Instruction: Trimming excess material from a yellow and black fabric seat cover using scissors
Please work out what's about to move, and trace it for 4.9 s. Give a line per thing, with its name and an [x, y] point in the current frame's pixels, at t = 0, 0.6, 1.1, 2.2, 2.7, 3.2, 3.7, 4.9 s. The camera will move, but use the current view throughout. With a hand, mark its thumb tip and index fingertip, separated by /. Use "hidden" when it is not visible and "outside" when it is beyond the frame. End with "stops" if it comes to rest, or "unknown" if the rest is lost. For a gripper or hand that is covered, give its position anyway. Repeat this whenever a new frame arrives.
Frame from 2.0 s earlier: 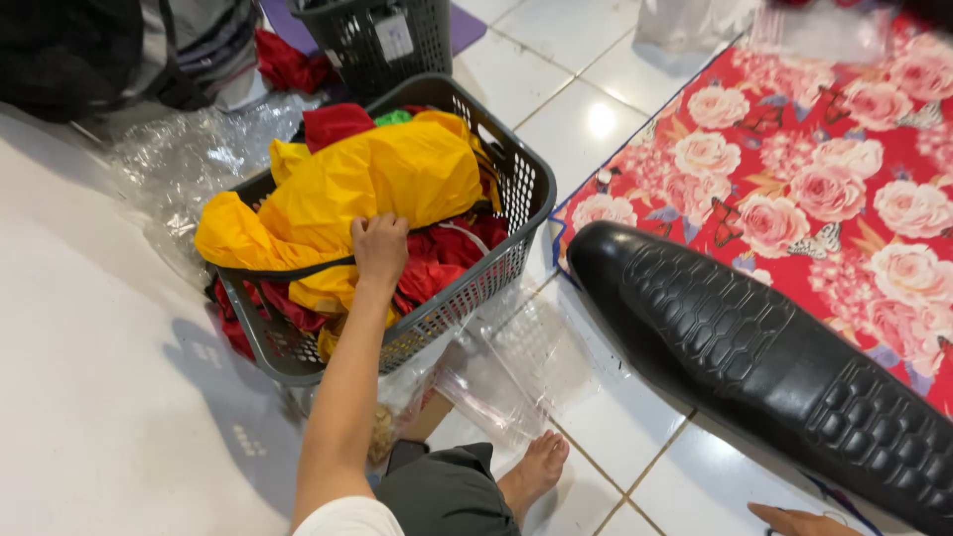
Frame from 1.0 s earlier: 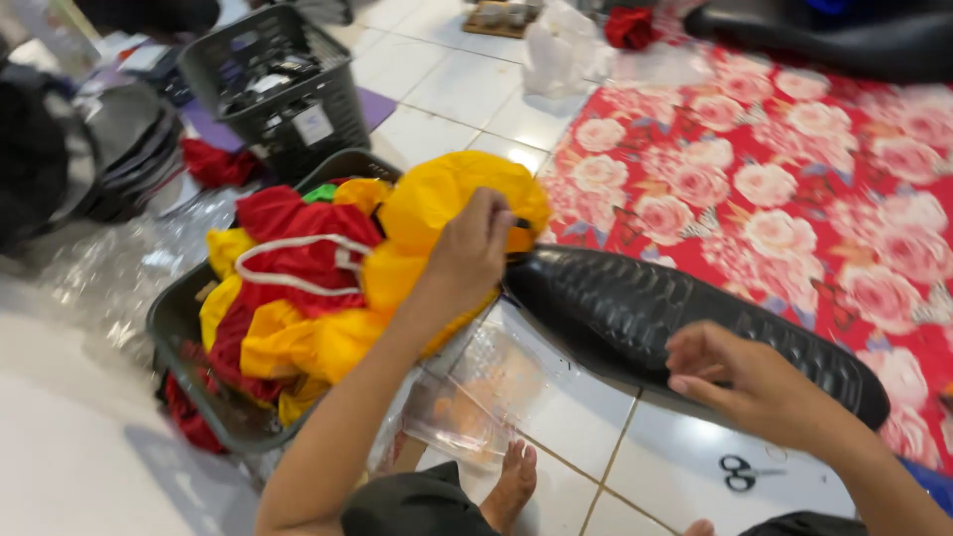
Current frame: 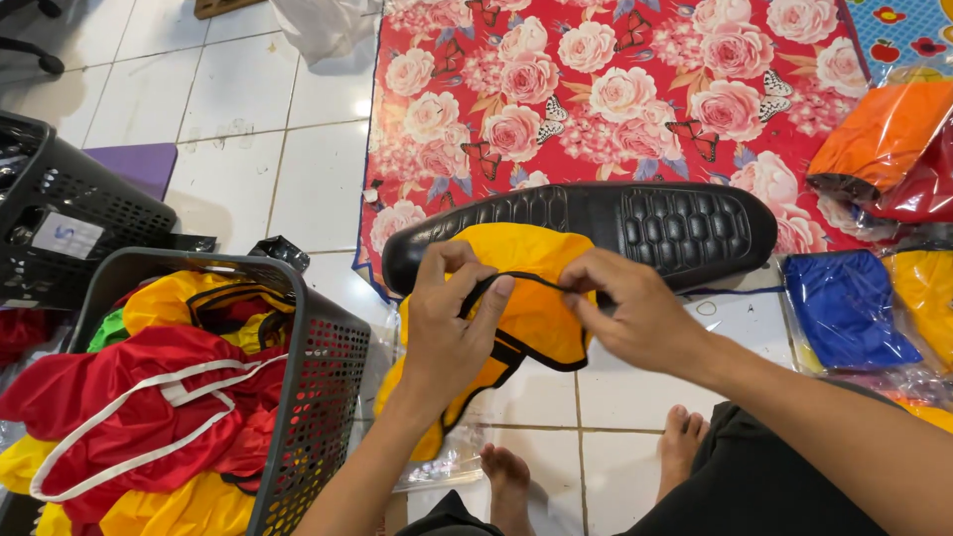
yellow seat cover with black trim: [514, 305] [565, 323] [539, 299] [540, 293] [571, 335] [550, 314] [548, 310] [505, 275]
left hand: [506, 274]/[494, 290] [534, 311]/[534, 278] [541, 329]/[542, 290] [528, 313]/[537, 305] [530, 330]/[544, 316] [529, 326]/[539, 316] [532, 322]/[531, 309] [403, 298]/[408, 278]
right hand: [567, 299]/[565, 296] [621, 274]/[599, 278] [598, 300]/[586, 292] [602, 296]/[584, 302] [629, 289]/[599, 291] [627, 291]/[597, 288] [608, 303]/[591, 290] [655, 267]/[630, 265]

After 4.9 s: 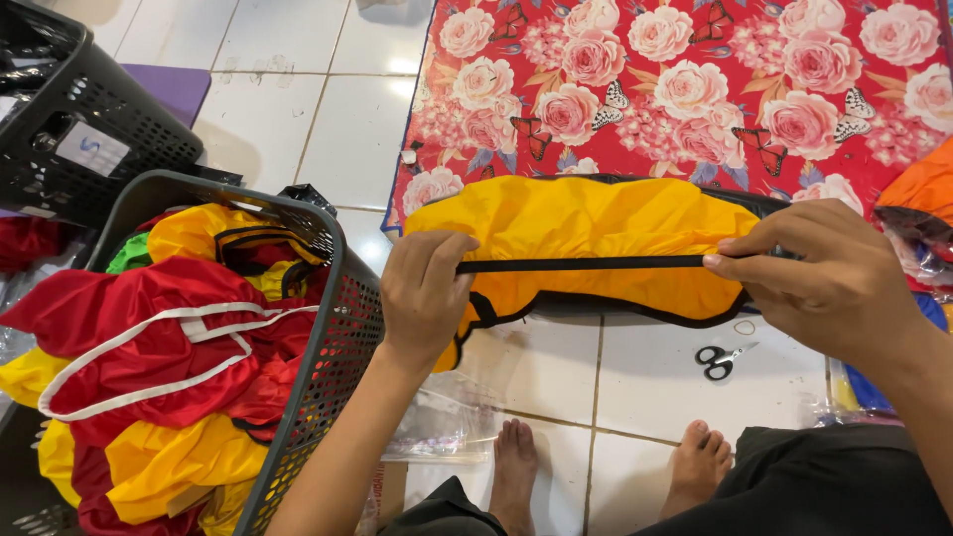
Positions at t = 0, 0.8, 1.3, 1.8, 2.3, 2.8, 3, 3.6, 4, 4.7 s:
yellow seat cover with black trim: [573, 253] [584, 323] [523, 318] [585, 349] [590, 295] [573, 334] [573, 340] [590, 306] [565, 343] [602, 356]
black-handled scissors: [724, 359] [724, 359] [724, 359] [724, 359] [724, 359] [724, 359] [724, 359] [724, 359] [724, 359] [740, 344]
left hand: [455, 262]/[469, 241] [530, 310]/[548, 287] [570, 316]/[581, 280] [604, 335]/[602, 262] [624, 334]/[615, 305] [616, 329]/[613, 308] [617, 325]/[622, 309] [605, 327]/[623, 305] [596, 315]/[613, 273] [618, 286]/[604, 224]
right hand: [740, 268]/[716, 261] [743, 244]/[708, 233] [664, 306]/[657, 270] [635, 348]/[620, 301] [665, 312]/[650, 298] [666, 306]/[650, 290] [666, 304]/[647, 287] [680, 298]/[659, 283] [701, 270]/[692, 266] [729, 346]/[763, 365]

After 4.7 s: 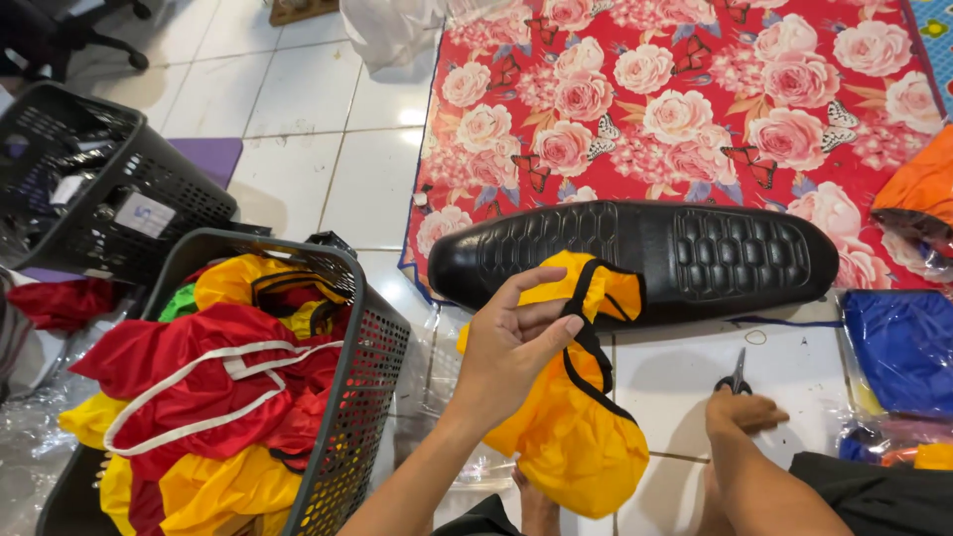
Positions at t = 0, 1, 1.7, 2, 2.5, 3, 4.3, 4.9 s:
yellow seat cover with black trim: [566, 387] [560, 413] [627, 384] [630, 367] [572, 338] [577, 342] [558, 345] [559, 349]
black-handled scissors: [737, 380] hidden [845, 304] [848, 325] [767, 339] [713, 295] [665, 316] [668, 312]
left hand: [575, 324]/[561, 272] [577, 337]/[574, 313] [597, 315]/[597, 303] [590, 303]/[590, 286] [592, 300]/[569, 277] [576, 313]/[552, 284] [568, 311]/[541, 277] [565, 314]/[541, 278]
right hand: [727, 383]/[763, 401] [752, 252]/[770, 234] [733, 290]/[758, 223] [719, 300]/[731, 244] [697, 322]/[715, 276] [681, 312]/[702, 263] [666, 334]/[674, 290] [673, 317]/[675, 283]

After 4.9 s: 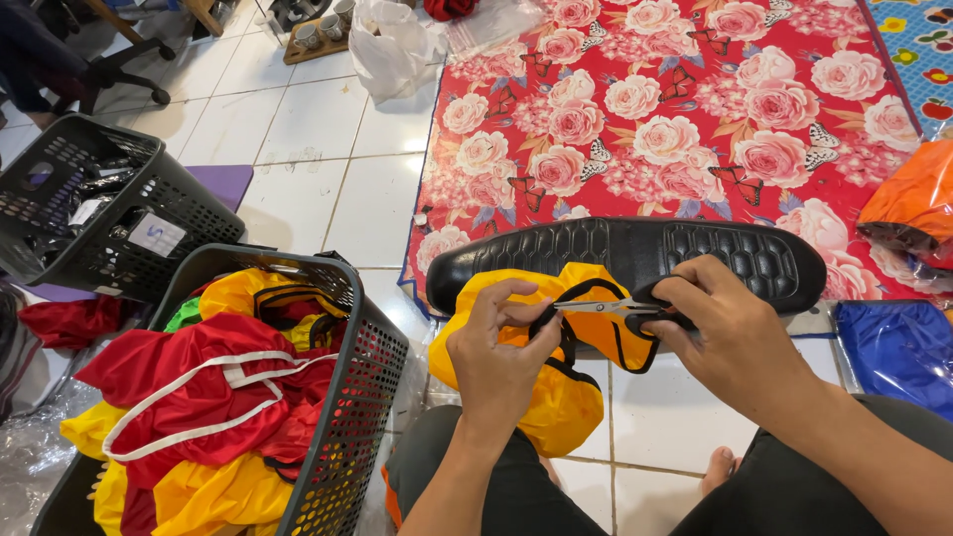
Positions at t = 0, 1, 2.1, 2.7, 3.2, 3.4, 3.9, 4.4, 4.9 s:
yellow seat cover with black trim: [548, 354] [548, 343] [549, 353] [541, 355] [540, 358] [540, 358] [532, 347] [500, 333] [514, 342]
black-handled scissors: [625, 308] [642, 289] [625, 323] [610, 330] [616, 331] [616, 331] [631, 314] [613, 343] [601, 348]
right hand: [656, 326]/[656, 294] [657, 321]/[667, 285] [656, 357]/[667, 299] [641, 362]/[650, 318] [642, 356]/[655, 320] [643, 357]/[656, 323] [658, 351]/[674, 309] [639, 380]/[652, 338] [634, 389]/[646, 350]

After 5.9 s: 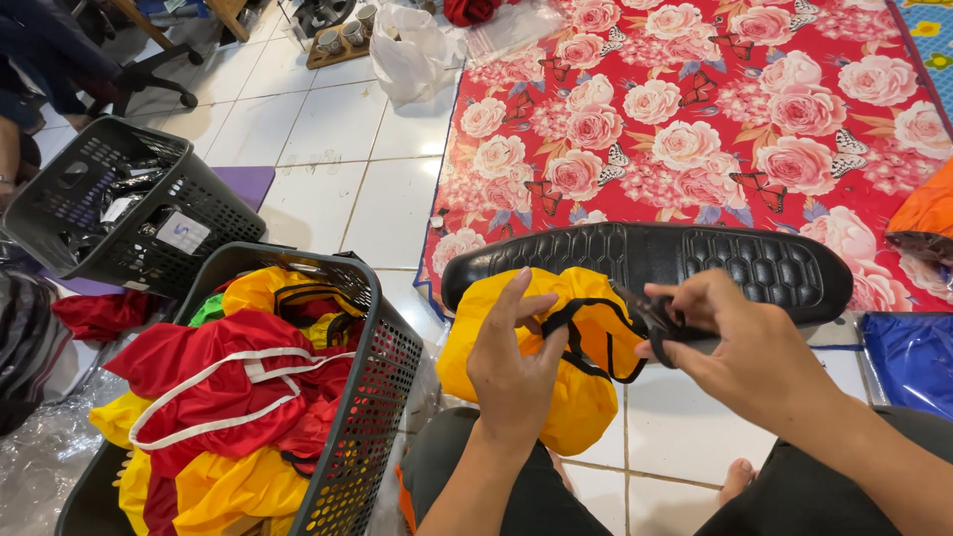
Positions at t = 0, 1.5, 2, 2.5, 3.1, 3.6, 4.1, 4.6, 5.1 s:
yellow seat cover with black trim: [548, 350] [623, 356] [582, 295] [583, 300] [473, 309] [467, 317] [527, 320] [540, 316] [544, 322]
black-handled scissors: [652, 317] [722, 291] [736, 305] [748, 286] [667, 271] [641, 292] [613, 321] [613, 326] [628, 315]
left hand: [563, 325]/[524, 277] [593, 327]/[591, 298] [512, 296]/[518, 265] [486, 289]/[477, 266] [493, 290]/[473, 282] [500, 295]/[478, 287] [500, 289]/[483, 278] [521, 298]/[493, 278] [594, 318]/[575, 310]
right hand: [652, 355]/[690, 316] [664, 325]/[663, 279] [681, 301]/[706, 250] [690, 280]/[723, 232] [671, 303]/[693, 269] [666, 329]/[689, 286] [642, 365]/[643, 329] [638, 358]/[665, 340] [637, 348]/[674, 302]

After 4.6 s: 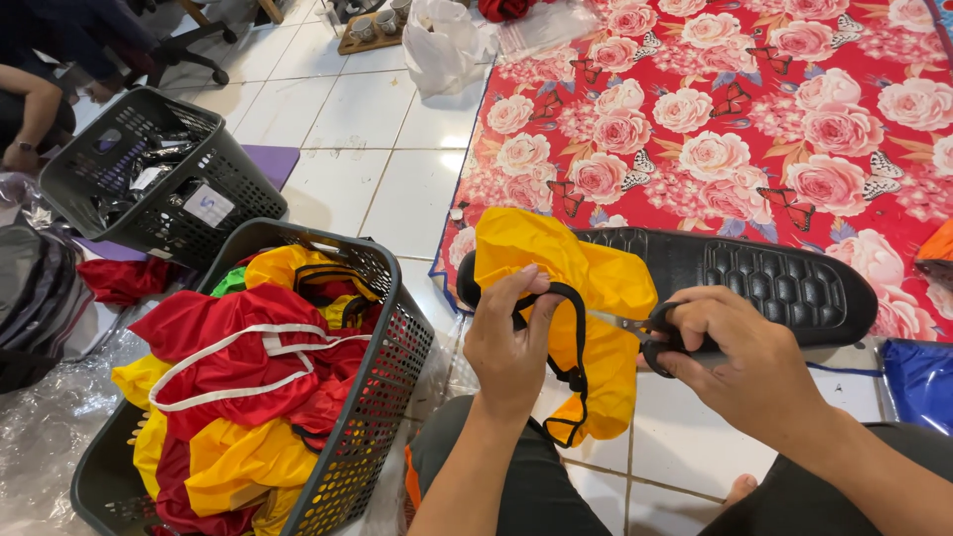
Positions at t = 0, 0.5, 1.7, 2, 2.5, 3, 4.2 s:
yellow seat cover with black trim: [573, 313] [576, 318] [619, 308] [625, 309] [633, 346] [646, 368] [657, 325]
black-handled scissors: [643, 329] [660, 319] [737, 301] [749, 297] [735, 294] [733, 264] [788, 233]
left hand: [554, 293]/[529, 271] [626, 318]/[611, 309] [561, 303]/[552, 309] [557, 305]/[548, 306] [577, 307]/[574, 308] [571, 305]/[585, 302] [587, 336]/[587, 282]
right hand: [666, 363]/[697, 347] [666, 353]/[709, 310] [731, 323]/[800, 290] [742, 313]/[813, 287] [723, 321]/[772, 257] [724, 299]/[749, 258] [770, 268]/[806, 233]

